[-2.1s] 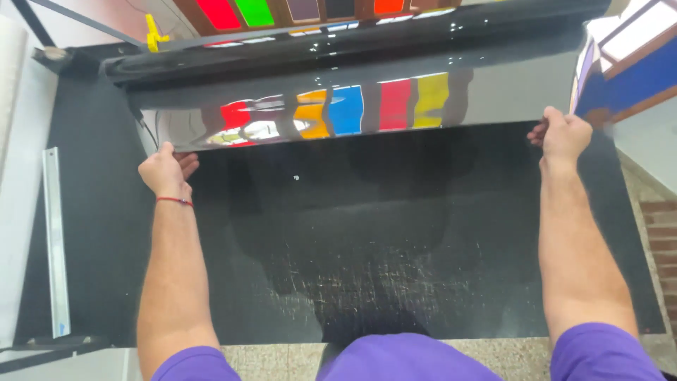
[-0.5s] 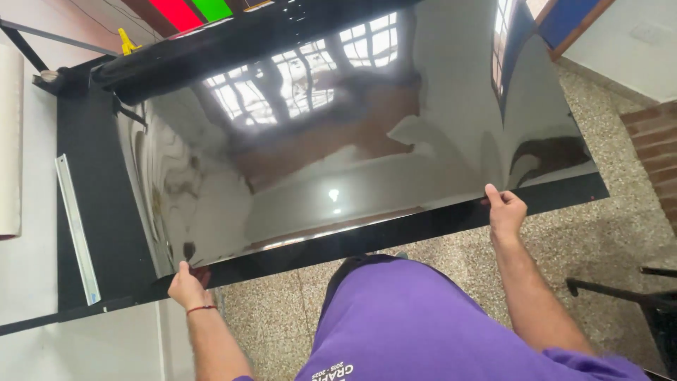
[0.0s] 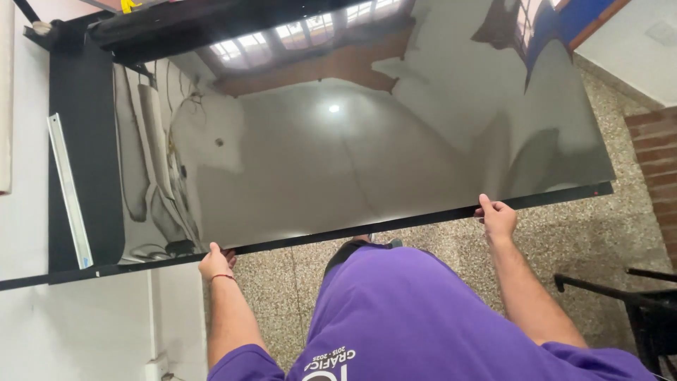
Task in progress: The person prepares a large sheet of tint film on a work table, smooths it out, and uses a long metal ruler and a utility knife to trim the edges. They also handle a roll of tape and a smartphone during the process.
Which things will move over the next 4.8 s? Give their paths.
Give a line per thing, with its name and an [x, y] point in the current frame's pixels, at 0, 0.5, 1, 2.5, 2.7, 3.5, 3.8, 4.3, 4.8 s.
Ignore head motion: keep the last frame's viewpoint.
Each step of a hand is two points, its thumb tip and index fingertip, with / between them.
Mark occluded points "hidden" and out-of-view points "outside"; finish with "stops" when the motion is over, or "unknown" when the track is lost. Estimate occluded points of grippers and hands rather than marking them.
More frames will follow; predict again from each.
large sheet of dark tint film: [349, 132] [315, 143] [272, 173] [317, 160] [318, 163] [309, 167] [358, 83] stops
left hand: [211, 239]/[218, 244] [270, 226]/[233, 229] [272, 237]/[233, 239] [298, 236]/[256, 232] [297, 240]/[256, 235] [318, 231]/[282, 219] [328, 217]/[300, 194] [355, 238]/[334, 199] [361, 268]/[360, 222]
right hand: [480, 194]/[480, 205] [452, 203]/[470, 184] [457, 222]/[477, 199] [463, 194]/[491, 172] [464, 196]/[492, 173] [438, 190]/[458, 164] [378, 152]/[386, 125] [359, 47]/[362, 17] outside

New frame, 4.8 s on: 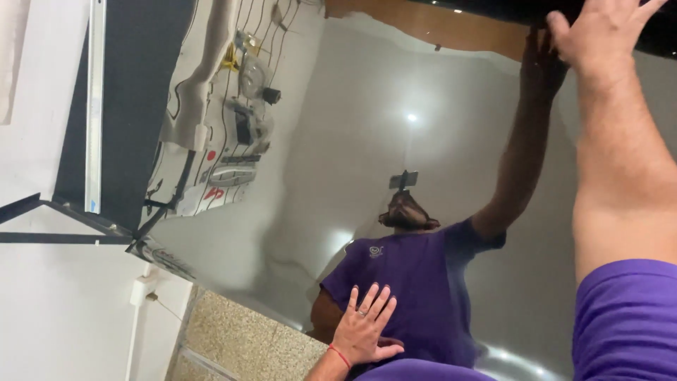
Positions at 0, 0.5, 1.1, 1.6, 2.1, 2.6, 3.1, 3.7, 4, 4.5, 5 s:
long metal ruler: hidden hidden hidden outside outside outside outside [548, 122] [556, 112] [557, 109] [577, 220]
left hand: [404, 350]/[396, 299] [400, 359]/[398, 305] [372, 334]/[368, 289] [376, 309]/[375, 270] [480, 263]/[479, 228] [549, 237]/[551, 202] [549, 241]/[563, 212] [533, 266]/[543, 238] [522, 271]/[534, 243] [523, 270]/[535, 244] [554, 272]/[563, 255]

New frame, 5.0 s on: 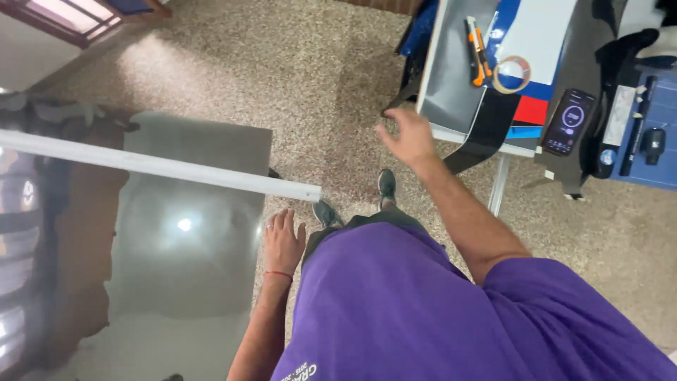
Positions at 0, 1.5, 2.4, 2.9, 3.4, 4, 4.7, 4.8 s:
roll of masking tape: [511, 74] [380, 234] outside outside outside outside outside outside
left hand: [303, 226]/[293, 211] [424, 263]/[356, 275] outside outside outside outside outside outside
right hand: [378, 126]/[386, 113] [428, 273]/[405, 267] outside outside outside outside outside/[70, 363] outside/[68, 376]

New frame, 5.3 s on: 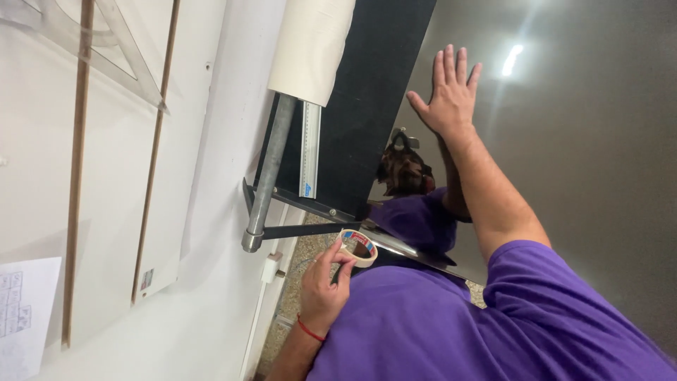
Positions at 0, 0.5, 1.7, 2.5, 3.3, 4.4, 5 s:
roll of masking tape: [357, 248] [361, 245] outside outside outside outside outside
left hand: [354, 261]/[342, 241] [358, 260]/[347, 240] outside outside outside outside outside
right hand: [408, 92]/[440, 51] [394, 183]/[411, 144] outside outside outside outside outside

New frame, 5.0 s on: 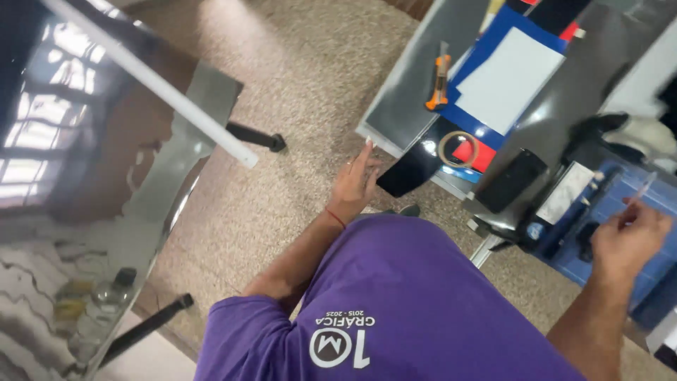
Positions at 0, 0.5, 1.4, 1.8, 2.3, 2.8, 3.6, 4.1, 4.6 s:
long metal ruler: [146, 77] [146, 77] [177, 83] [176, 82] [186, 81] [186, 81] [165, 54] [167, 48] [172, 49]
ballpoint pen: [638, 197] [311, 138] [228, 149] [191, 96] [142, 23] outside [116, 22] stops
left hand: [378, 169]/[370, 143] [241, 178]/[205, 159] [233, 180]/[205, 194] [197, 153]/[168, 163] [145, 47]/[103, 52] [198, 98]/[175, 127] [273, 167]/[294, 181] [296, 127]/[302, 136] [285, 104]/[298, 118]
right hand: [625, 218]/[624, 201] [319, 150]/[321, 139] [242, 152]/[247, 153] [211, 106]/[212, 108] [169, 54]/[172, 51] outside [121, 19]/[114, 37] [118, 22]/[113, 41] [114, 20]/[111, 39]

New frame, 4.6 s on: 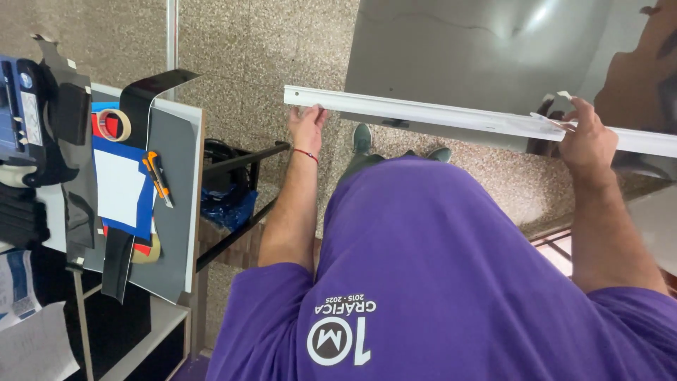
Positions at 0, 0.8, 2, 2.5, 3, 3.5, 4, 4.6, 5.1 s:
ballpoint pen: [551, 122] [558, 130] [551, 130] [557, 131] [559, 135] [570, 137] [567, 138] [562, 130] [560, 133]
left hand: [317, 108]/[303, 99] [334, 117]/[310, 112] [335, 116]/[310, 110] [339, 117]/[314, 108] [342, 118]/[308, 112] [340, 118]/[305, 111] [334, 111]/[313, 102] [334, 111]/[313, 105] [333, 113]/[307, 108]
right hand: [570, 126]/[573, 98] [571, 137]/[578, 101] [561, 138]/[568, 106] [567, 134]/[574, 109] [575, 139]/[579, 115] [590, 146]/[593, 120] [577, 140]/[589, 109] [583, 133]/[587, 109] [582, 140]/[582, 114]

